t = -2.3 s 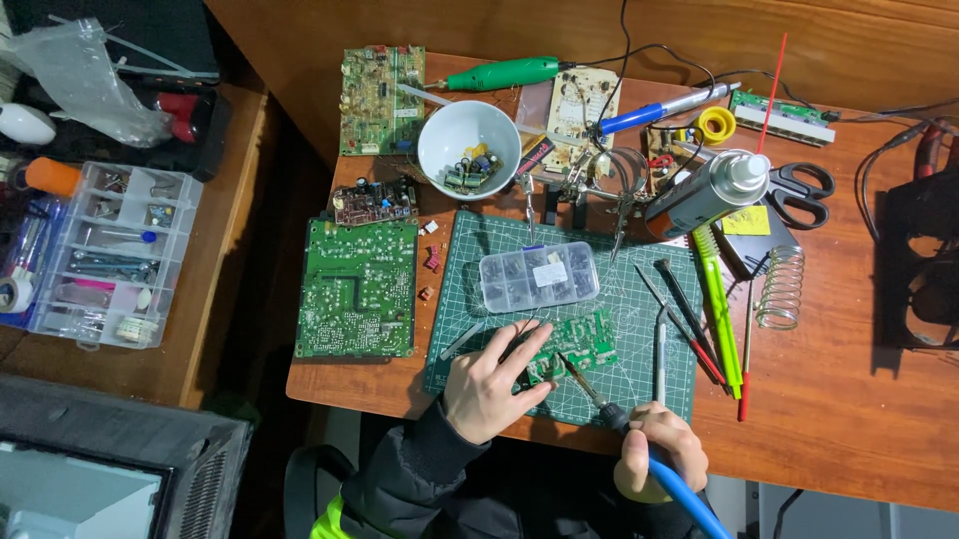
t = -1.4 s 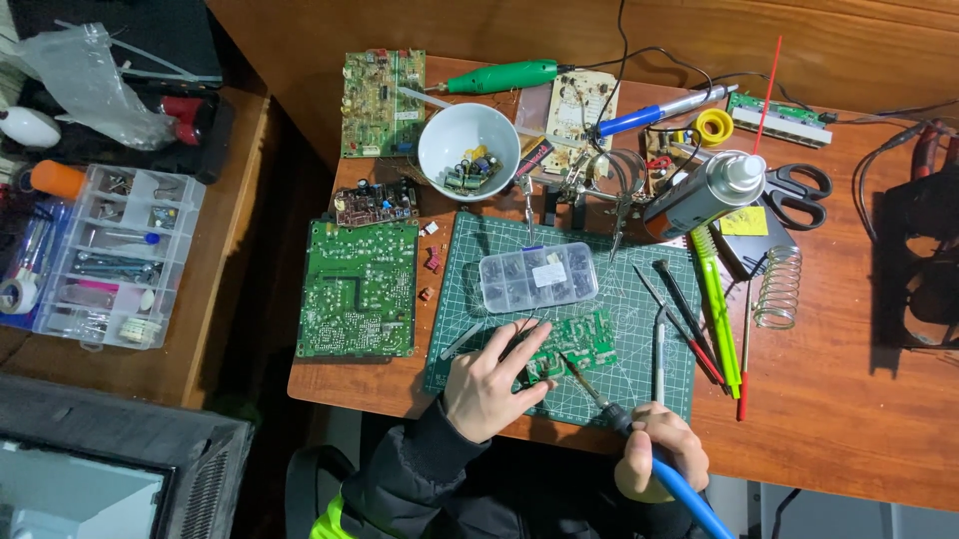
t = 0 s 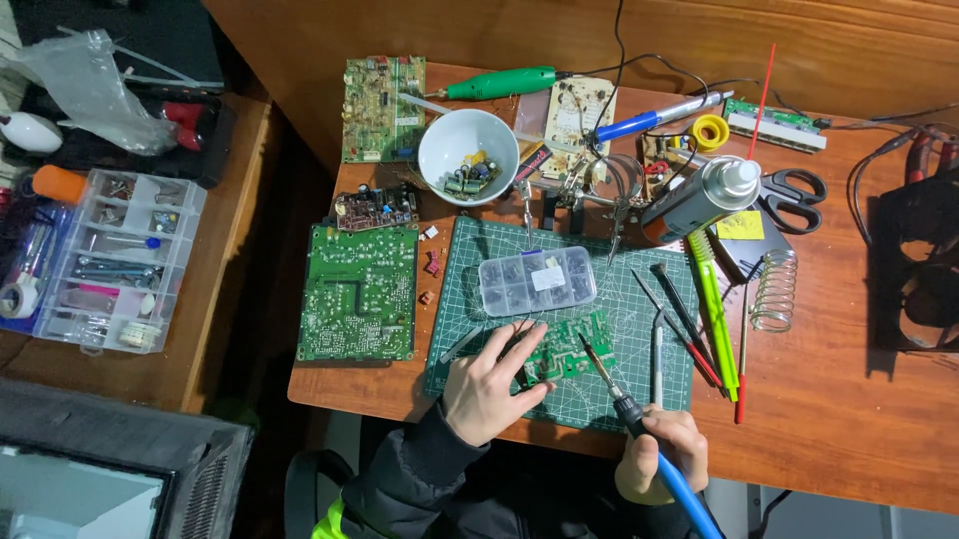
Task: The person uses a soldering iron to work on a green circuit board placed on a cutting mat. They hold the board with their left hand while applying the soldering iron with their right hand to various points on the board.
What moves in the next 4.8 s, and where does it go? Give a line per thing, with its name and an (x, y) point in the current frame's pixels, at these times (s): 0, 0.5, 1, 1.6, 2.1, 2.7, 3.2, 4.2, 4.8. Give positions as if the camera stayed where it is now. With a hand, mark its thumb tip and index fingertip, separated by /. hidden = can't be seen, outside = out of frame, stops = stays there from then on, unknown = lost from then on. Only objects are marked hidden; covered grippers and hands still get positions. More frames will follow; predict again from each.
right hand: (649, 438)/(652, 425) (643, 430)/(647, 419) (636, 425)/(640, 412) (640, 425)/(643, 414) (636, 424)/(641, 413) (639, 426)/(645, 416) (650, 432)/(651, 423) (642, 423)/(646, 415) (636, 422)/(641, 414)

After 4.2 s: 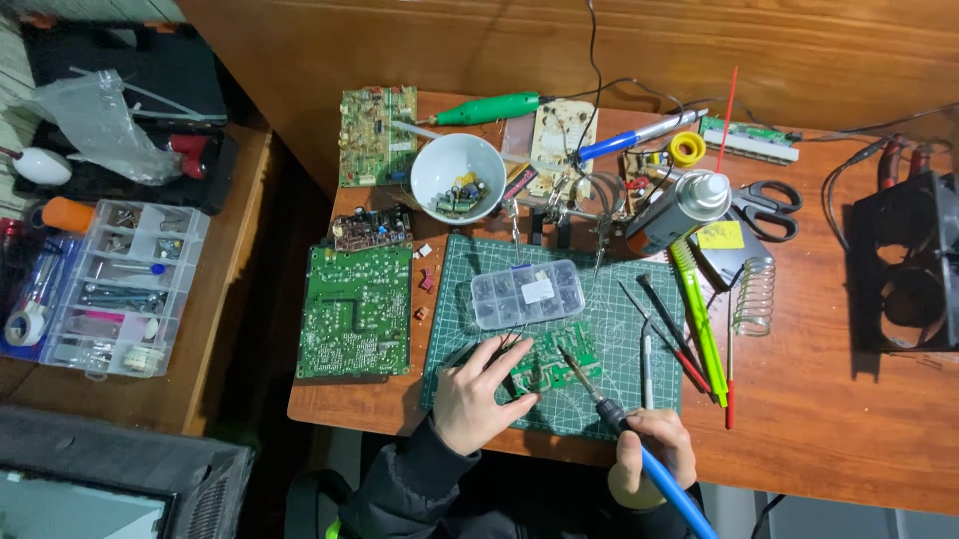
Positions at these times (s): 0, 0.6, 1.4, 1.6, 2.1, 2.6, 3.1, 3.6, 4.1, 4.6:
right hand: (630, 432)/(634, 425) (624, 431)/(628, 424) (619, 426)/(622, 417) (615, 424)/(622, 411) (610, 420)/(618, 403) (616, 420)/(615, 403) stops

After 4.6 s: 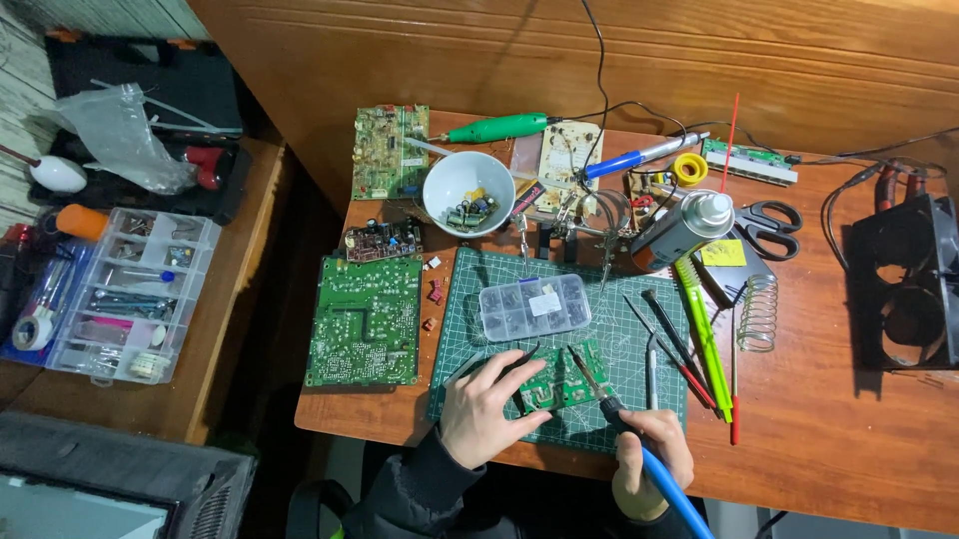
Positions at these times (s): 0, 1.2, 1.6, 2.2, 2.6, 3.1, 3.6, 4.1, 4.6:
right hand: (630, 432)/(626, 418) (641, 440)/(631, 422) (639, 438)/(630, 422) (637, 437)/(632, 419) (635, 441)/(636, 419) (639, 439)/(635, 419) (639, 438)/(634, 419) (637, 437)/(632, 418) (646, 448)/(635, 420)

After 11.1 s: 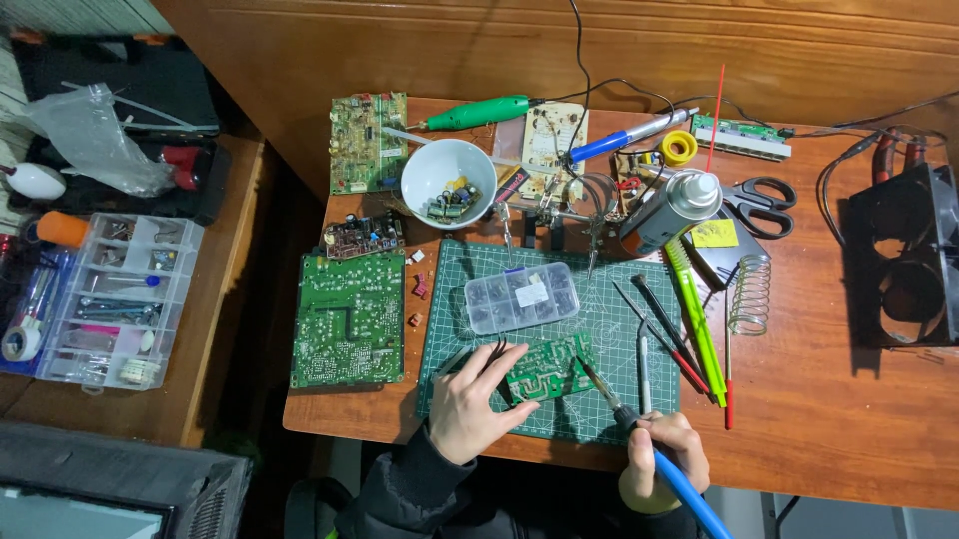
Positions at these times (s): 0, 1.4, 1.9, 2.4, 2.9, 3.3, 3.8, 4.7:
soldering iron with blue handle and black collar: (638, 433) (636, 431) (638, 430) (638, 431) (648, 437) (679, 444) (672, 441) (633, 434)
right hand: (642, 429)/(645, 432) (639, 428)/(644, 429) (640, 427)/(644, 428) (639, 428)/(644, 429) (656, 437)/(658, 438) (688, 441)/(692, 439) (673, 432)/(676, 436) (628, 427)/(632, 429)

